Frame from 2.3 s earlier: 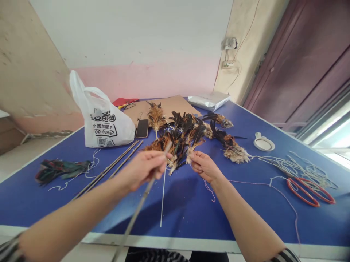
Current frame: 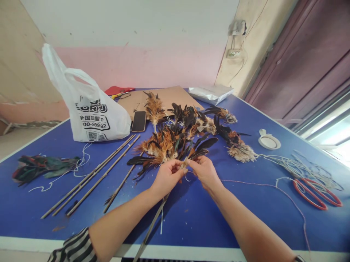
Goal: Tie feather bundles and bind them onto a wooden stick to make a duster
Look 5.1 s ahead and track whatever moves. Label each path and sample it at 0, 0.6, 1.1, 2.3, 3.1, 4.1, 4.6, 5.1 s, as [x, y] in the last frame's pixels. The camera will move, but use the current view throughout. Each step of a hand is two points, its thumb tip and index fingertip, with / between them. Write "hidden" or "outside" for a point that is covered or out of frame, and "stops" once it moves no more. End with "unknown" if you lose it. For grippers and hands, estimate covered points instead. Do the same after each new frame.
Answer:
dark feather bundle: [194, 153] [193, 150] [193, 152] [187, 154] [186, 152] stops
left hand: [188, 169]/[186, 168] [184, 167]/[185, 165] [185, 171]/[186, 169] [185, 163]/[179, 169] [181, 161]/[180, 163] [185, 165]/[179, 165] [184, 167]/[183, 168] [185, 166]/[183, 169]

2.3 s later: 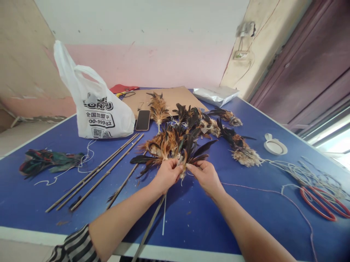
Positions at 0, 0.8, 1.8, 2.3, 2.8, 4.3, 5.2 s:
dark feather bundle: [191, 155] [191, 153] [190, 152] [191, 152] [191, 152] [188, 148] [189, 150]
pink string: [266, 191] [266, 191] [266, 191] [266, 191] [266, 191] [231, 170] [252, 185]
right hand: [187, 165]/[188, 168] [189, 161]/[193, 166] [190, 161]/[192, 164] [190, 162]/[192, 165] [188, 162]/[193, 168] [240, 148]/[239, 147] [195, 170]/[194, 174]

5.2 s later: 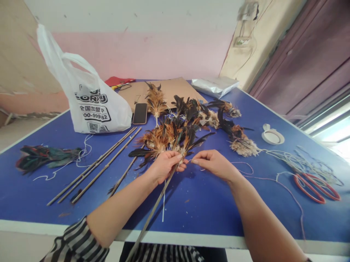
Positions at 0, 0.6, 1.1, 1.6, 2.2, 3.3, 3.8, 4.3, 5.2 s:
wooden stick: [154, 208] [155, 209] [150, 212] [151, 214] [116, 185] [88, 211] [47, 208] [100, 228] [119, 205]
dark feather bundle: [187, 141] [194, 147] [202, 148] [209, 145] [217, 195] [159, 117] [100, 106] [152, 120] [155, 131]
pink string: [249, 173] [251, 175] [252, 175] [255, 176] [292, 193] hidden hidden hidden [178, 205]
left hand: [185, 156]/[185, 160] [190, 162]/[187, 165] [194, 168]/[191, 169] [195, 175]/[196, 176] [181, 195]/[191, 195] [142, 139]/[145, 136] [98, 131]/[100, 127] [144, 145]/[145, 142] [149, 150]/[151, 148]
right hand: [193, 161]/[192, 165] [196, 162]/[193, 164] [198, 159]/[193, 161] [198, 161]/[194, 162] [195, 175]/[193, 176] unknown

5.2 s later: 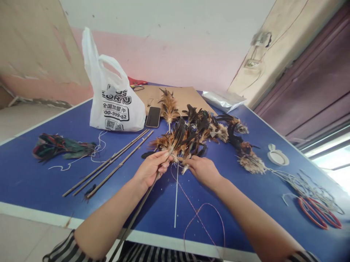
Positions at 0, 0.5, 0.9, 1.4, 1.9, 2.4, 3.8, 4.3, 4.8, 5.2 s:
wooden stick: [141, 205] [146, 208] [145, 214] [147, 213] [150, 213] [150, 213] [99, 205] [78, 189] [103, 254] [145, 247]
dark feather bundle: [178, 138] [185, 144] [187, 145] [186, 143] [189, 143] [190, 145] [224, 178] [220, 201] [208, 140] [228, 140]
brown feather bundle: [191, 154] [207, 157] [195, 149] [196, 145] [197, 145] [196, 148] [192, 189] [208, 207] [190, 136] [219, 137]
pink string: [200, 210] [200, 210] [200, 210] [200, 210] [200, 210] [200, 210] [213, 220] [219, 228] [222, 193] [241, 214]
left hand: [170, 155]/[171, 153] [178, 162]/[179, 159] [182, 166]/[182, 162] [181, 163]/[181, 160] [183, 164]/[182, 161] [183, 166]/[183, 163] [177, 194]/[187, 187] [171, 203]/[182, 198] [164, 177]/[166, 171] [201, 171]/[197, 168]
right hand: [190, 166]/[186, 166] [198, 174]/[191, 169] [185, 174]/[177, 169] [187, 170]/[183, 168] [183, 165]/[184, 168] [183, 165]/[185, 168] [190, 179]/[192, 188] [194, 179]/[192, 181] [232, 177]/[232, 177] [239, 188]/[228, 166]

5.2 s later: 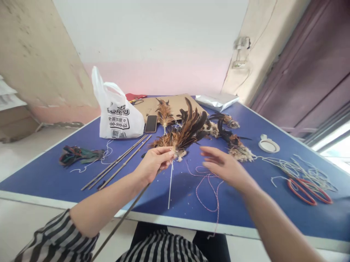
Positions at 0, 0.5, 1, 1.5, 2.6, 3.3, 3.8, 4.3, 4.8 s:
wooden stick: [135, 202] [134, 202] [133, 202] [116, 197] [158, 208] [156, 201] stops
dark feather bundle: [192, 130] [192, 143] [196, 153] [195, 180] [195, 146] [184, 144] [183, 144] [182, 145] [185, 150]
brown feather bundle: [186, 128] [194, 146] [201, 162] [192, 184] [190, 144] [180, 146] [179, 145] [179, 146] [181, 151]
pink string: [209, 183] [214, 177] [209, 179] [205, 196] [209, 198] [216, 184] [215, 183] stops
left hand: [175, 153]/[175, 153] [177, 163]/[178, 160] [176, 176]/[177, 183] [168, 188]/[178, 183] [186, 162]/[185, 161] [175, 160]/[178, 158] [175, 161]/[177, 160] [175, 161]/[177, 159] [180, 164]/[179, 160]
right hand: [205, 163]/[201, 151] [181, 170]/[177, 174] [169, 176]/[169, 185] [179, 166]/[181, 172] [187, 163]/[183, 162] [180, 168]/[179, 163] [181, 164]/[180, 167] [176, 166]/[175, 167] [178, 163]/[179, 165]

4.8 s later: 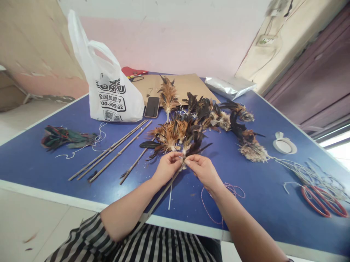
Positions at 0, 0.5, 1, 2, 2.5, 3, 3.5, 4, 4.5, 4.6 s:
dark feather bundle: [194, 145] [196, 146] [197, 146] [199, 148] [204, 154] [203, 154] stops
brown feather bundle: [189, 146] [190, 148] [191, 147] [194, 149] [198, 154] [195, 162] [195, 158] stops
pink string: [227, 190] [213, 197] [212, 195] [213, 196] [214, 201] [212, 195] [211, 197] stops
left hand: [186, 161]/[185, 156] [188, 166]/[189, 162] [188, 162]/[188, 162] [191, 164]/[191, 165] [192, 169]/[194, 171] [192, 166]/[193, 167] [192, 165]/[191, 165] [191, 163]/[193, 164] [192, 166]/[193, 165] [191, 167]/[192, 165]
right hand: [185, 161]/[185, 163] [188, 160]/[189, 163] [191, 159]/[190, 161] [193, 162]/[190, 161] [191, 167]/[183, 166] [201, 165]/[194, 159] [194, 167]/[191, 166] [195, 166]/[190, 165] [197, 167]/[194, 169] [196, 169]/[193, 171]

